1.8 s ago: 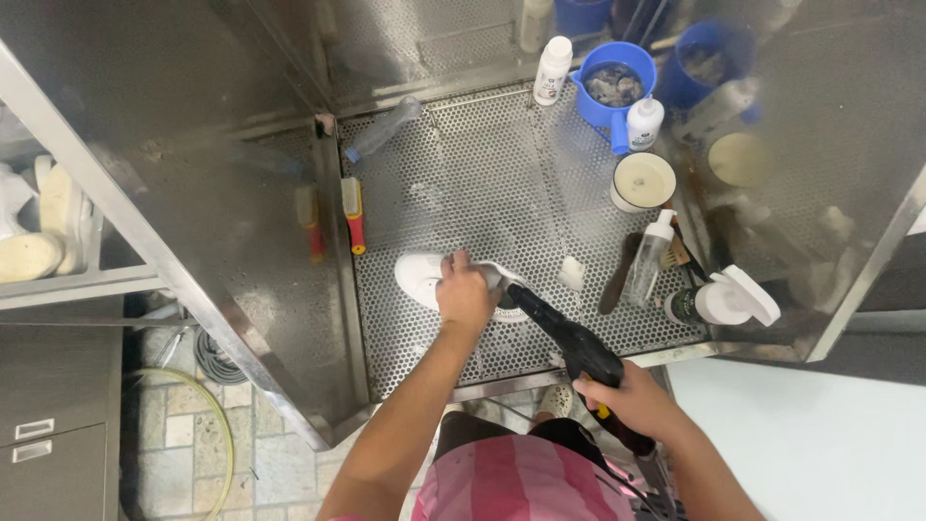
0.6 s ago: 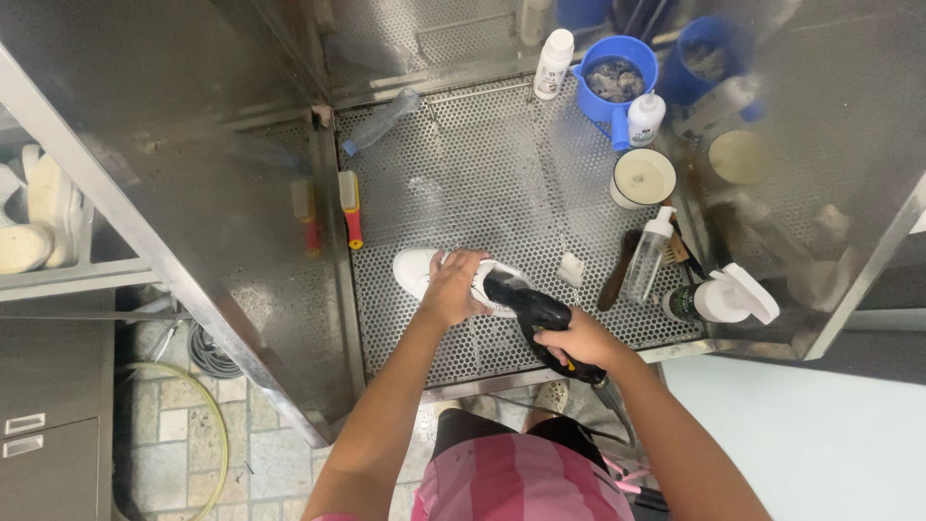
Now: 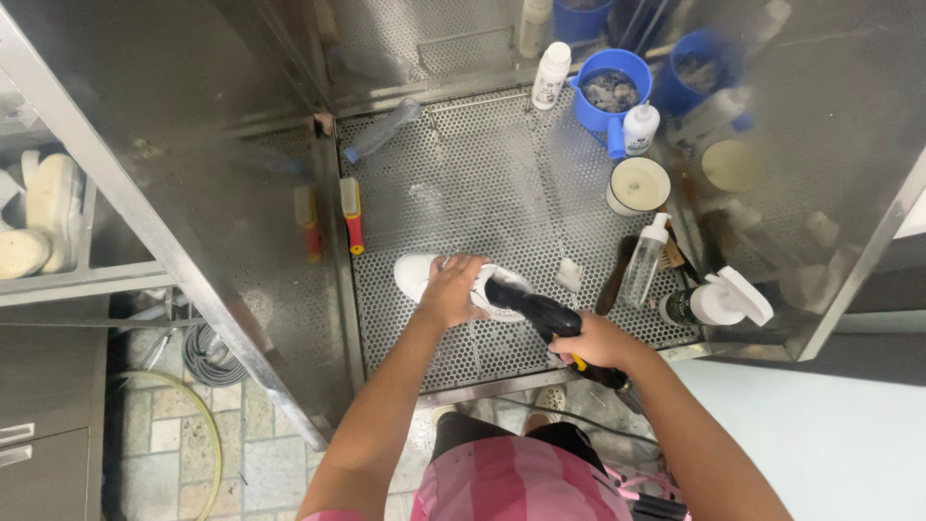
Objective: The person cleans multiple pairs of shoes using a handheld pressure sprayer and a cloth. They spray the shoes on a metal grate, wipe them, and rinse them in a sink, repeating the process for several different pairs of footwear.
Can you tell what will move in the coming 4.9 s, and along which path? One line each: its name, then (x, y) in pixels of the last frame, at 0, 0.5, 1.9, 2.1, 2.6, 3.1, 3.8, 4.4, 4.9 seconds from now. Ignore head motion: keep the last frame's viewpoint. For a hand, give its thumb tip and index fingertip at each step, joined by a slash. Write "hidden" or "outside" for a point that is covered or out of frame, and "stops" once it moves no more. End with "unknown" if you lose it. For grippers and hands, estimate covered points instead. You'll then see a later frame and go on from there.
white sneaker: (462, 288) (462, 293) (425, 460) (365, 494) (32, 518) outside outside (13, 179) outside
black pressure spray gun: (550, 317) (606, 347) (478, 252) stops
cream-soled shoe: (20, 253) (20, 253) (20, 253) (20, 253) (20, 253) (20, 253) outside (24, 260) (15, 258)
left hand: (486, 320)/(488, 261) (484, 320)/(486, 263) (449, 462)/(410, 411) outside/(349, 469) outside (54, 485)/(54, 474) outside (2, 245)/outside outside
right hand: (553, 349)/(560, 351) (609, 386)/(608, 378) (530, 337)/(534, 319) (448, 403)/(435, 419) (162, 431)/(150, 461) outside (2, 221)/(2, 171) (44, 230)/(53, 187) (48, 224)/(19, 188)

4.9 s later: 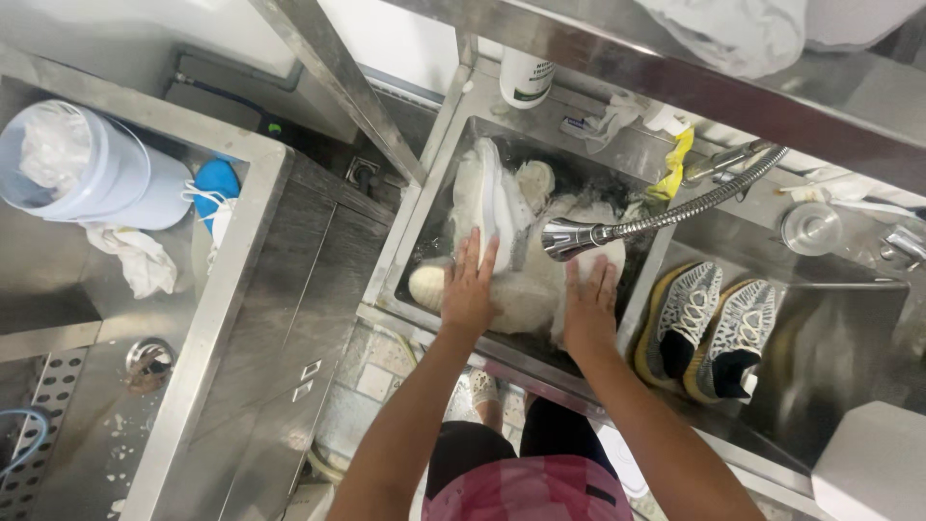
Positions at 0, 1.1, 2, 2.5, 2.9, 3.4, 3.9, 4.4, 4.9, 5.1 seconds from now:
white sneaker: (590, 272) (591, 264) (632, 265) stops
grey patterned sneaker with yellow sole: (680, 321) (680, 321) (680, 321) (676, 316) (736, 338) outside outside outside outside outside
grey patterned sneaker with yellow sole: (735, 342) (735, 342) (750, 330) (720, 332) (724, 377) outside outside outside outside outside
cream-soled shoe: (482, 295) (479, 286) (486, 290) (518, 278) stops
white lace-up sneaker: (488, 207) (489, 197) (502, 203) (522, 214) (522, 214) (522, 214) hidden hidden hidden hidden
left hand: (496, 309)/(491, 235) (483, 278)/(493, 224) (492, 293)/(495, 224) (501, 352)/(493, 324) (501, 395)/(499, 376) outside outside outside outside outside
right hand: (574, 316)/(574, 258) (573, 310)/(573, 252) (688, 347)/(719, 351) (674, 353)/(697, 361) (771, 369)/(765, 365) outside outside outside outside outside

